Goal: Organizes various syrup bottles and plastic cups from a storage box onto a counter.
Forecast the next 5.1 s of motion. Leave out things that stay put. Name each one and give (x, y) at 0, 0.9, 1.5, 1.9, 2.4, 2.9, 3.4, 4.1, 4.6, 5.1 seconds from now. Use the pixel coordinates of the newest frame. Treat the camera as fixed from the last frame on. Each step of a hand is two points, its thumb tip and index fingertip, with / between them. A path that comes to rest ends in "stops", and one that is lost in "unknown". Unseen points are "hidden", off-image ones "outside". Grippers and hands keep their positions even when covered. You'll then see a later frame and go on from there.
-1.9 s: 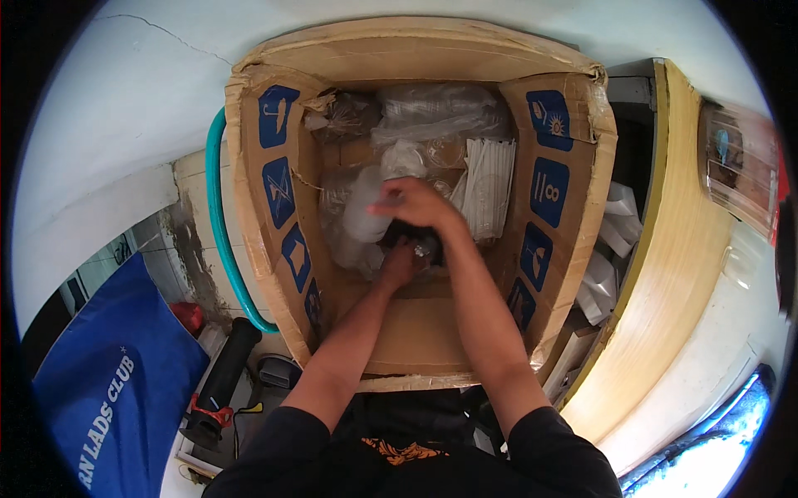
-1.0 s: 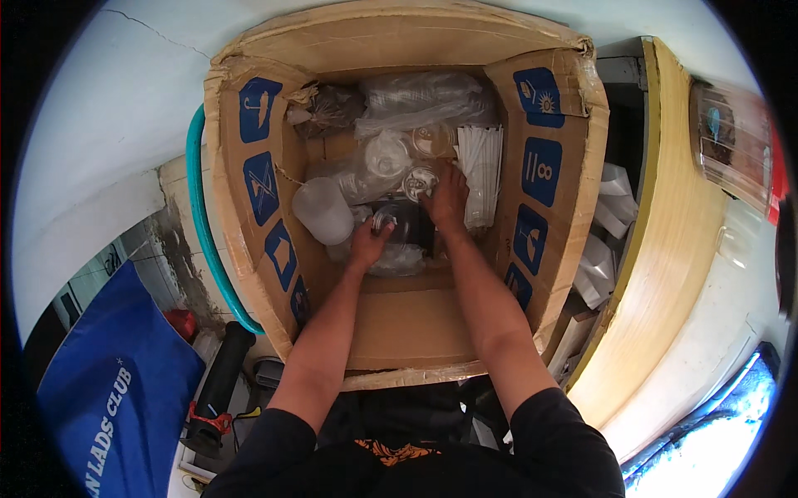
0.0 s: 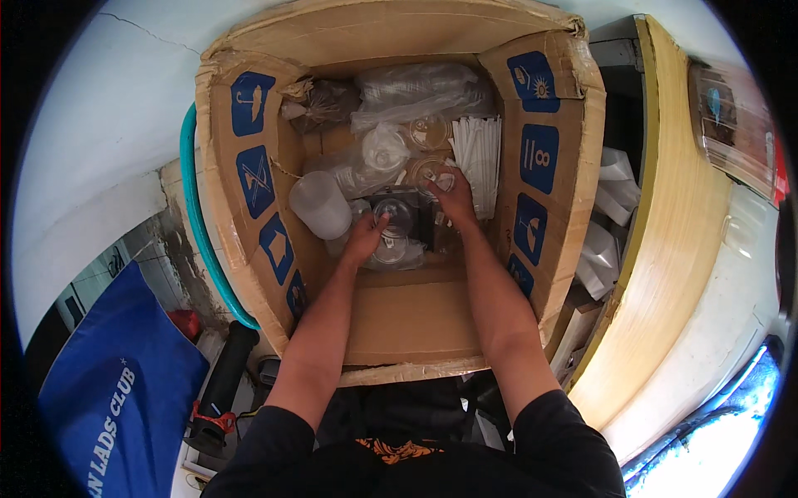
small bunch of clear plastic lids: (393, 218) (390, 249) (386, 258) (389, 250) hidden hidden hidden hidden hidden hidden
left hand: (390, 214)/(386, 222) (380, 203)/(385, 220) (389, 218)/(384, 229) (394, 238)/(384, 226) (414, 276)/(393, 250) (409, 271)/(378, 237) (406, 273)/(373, 239) (414, 266)/(388, 241) (405, 216)/(385, 209) (396, 211)/(380, 210)
right hand: (430, 184)/(442, 172) (386, 222)/(391, 221) (416, 213)/(421, 202) (401, 225)/(397, 214) (414, 221)/(417, 212) (409, 227)/(408, 211) (397, 227)/(396, 216) (429, 215)/(434, 209) (441, 213)/(446, 208) (438, 210)/(444, 206)

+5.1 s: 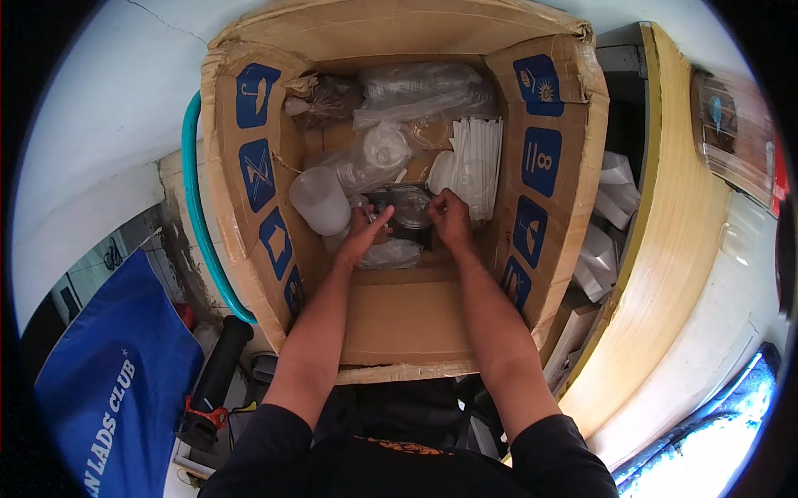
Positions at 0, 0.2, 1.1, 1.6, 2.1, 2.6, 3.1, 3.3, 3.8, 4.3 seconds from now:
small bunch of clear plastic lids: hidden hidden hidden (385, 240) (382, 226) (380, 227) (377, 229) (378, 226) (380, 223) (379, 219)
nested clear plastic lids: (411, 208) (416, 209) (422, 211) (413, 210) (411, 214) (410, 219) (410, 229) (412, 233) (419, 208) (423, 142)
left hand: (392, 208)/(376, 207) (390, 204)/(376, 206) (384, 201)/(378, 208) (392, 262)/(379, 219) (386, 249)/(382, 209) (385, 254)/(381, 210) (380, 254)/(375, 209) (382, 254)/(374, 209) (388, 247)/(374, 189) (387, 240)/(373, 199)
right hand: (434, 209)/(440, 204) (435, 206)/(443, 203) (439, 205)/(445, 202) (431, 210)/(434, 201) (423, 207)/(425, 201) (415, 214)/(417, 200) (416, 231)/(422, 193) (418, 241)/(425, 209) (426, 199)/(433, 195) (434, 139)/(438, 141)

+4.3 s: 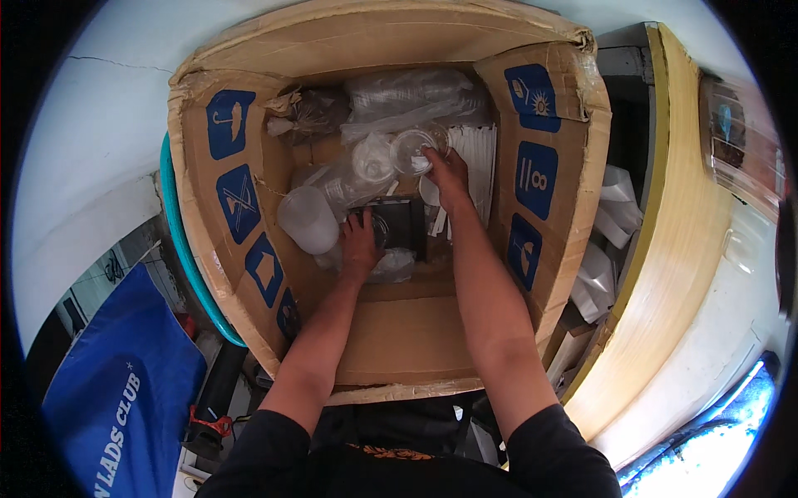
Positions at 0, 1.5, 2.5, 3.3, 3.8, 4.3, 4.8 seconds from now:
small bunch of clear plastic lids: (373, 230) (350, 261) (577, 428) (606, 425) stops
clear domed plastic lid: hidden (486, 301) (564, 443) stops
nested clear plastic lids: (413, 152) (421, 354) (560, 440) (555, 441) (553, 436) (556, 456) (549, 459)
left hand: (381, 252)/(366, 211) (375, 275)/(355, 222) (574, 421)/(590, 393) (578, 407)/(616, 395) (577, 419)/(615, 405) (529, 471)/(572, 451) (533, 469)/(572, 450)
right hand: (424, 148)/(429, 149) (450, 345)/(458, 312) (560, 440)/(554, 435) (543, 450)/(552, 459) (539, 433)/(572, 437) (554, 468)/(561, 445) (548, 469)/(554, 448)

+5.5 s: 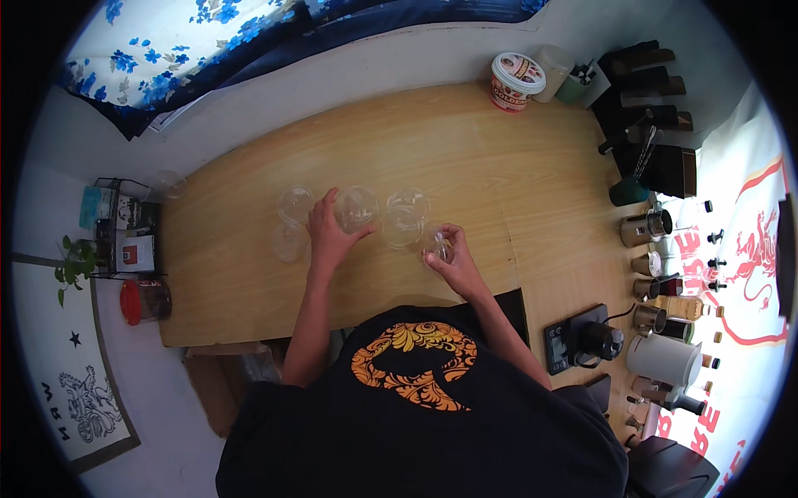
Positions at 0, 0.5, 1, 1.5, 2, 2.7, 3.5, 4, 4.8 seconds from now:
nested clear plastic lids: (438, 245) (436, 239) (414, 245) (405, 237) (404, 246) (400, 243) (404, 249) (427, 241) (457, 260)
left hand: (373, 232)/(336, 191) (409, 279)/(377, 221) (432, 275)/(409, 222) (419, 281)/(386, 213) (422, 285)/(392, 213) (411, 272)/(381, 214) (397, 247)/(395, 237) (412, 248)/(404, 226) (453, 286)/(449, 233)
right hand: (424, 255)/(440, 228) (424, 252)/(439, 217) (411, 261)/(418, 225) (448, 217)/(445, 216) (422, 231)/(428, 234) (416, 240)/(413, 245) (421, 243)/(418, 238) (447, 244)/(446, 240) (474, 268)/(470, 272)

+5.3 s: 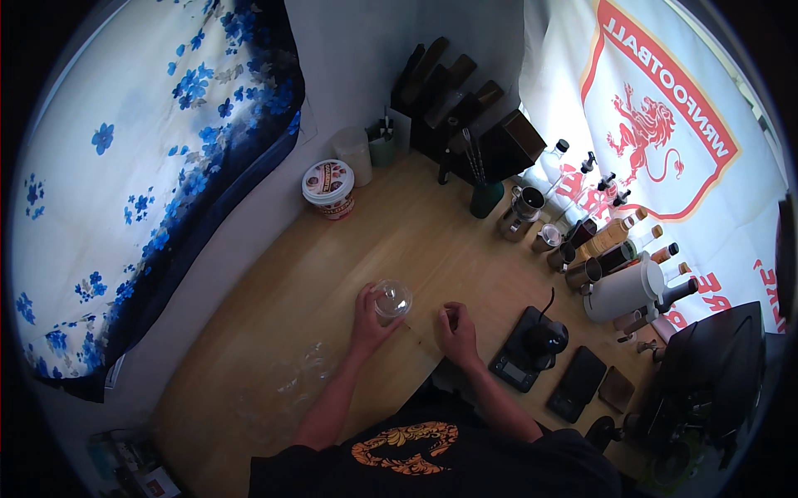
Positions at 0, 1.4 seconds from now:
nested clear plastic lids: (391, 300) (414, 167)
left hand: (402, 317)/(381, 290) (418, 183)/(413, 167)

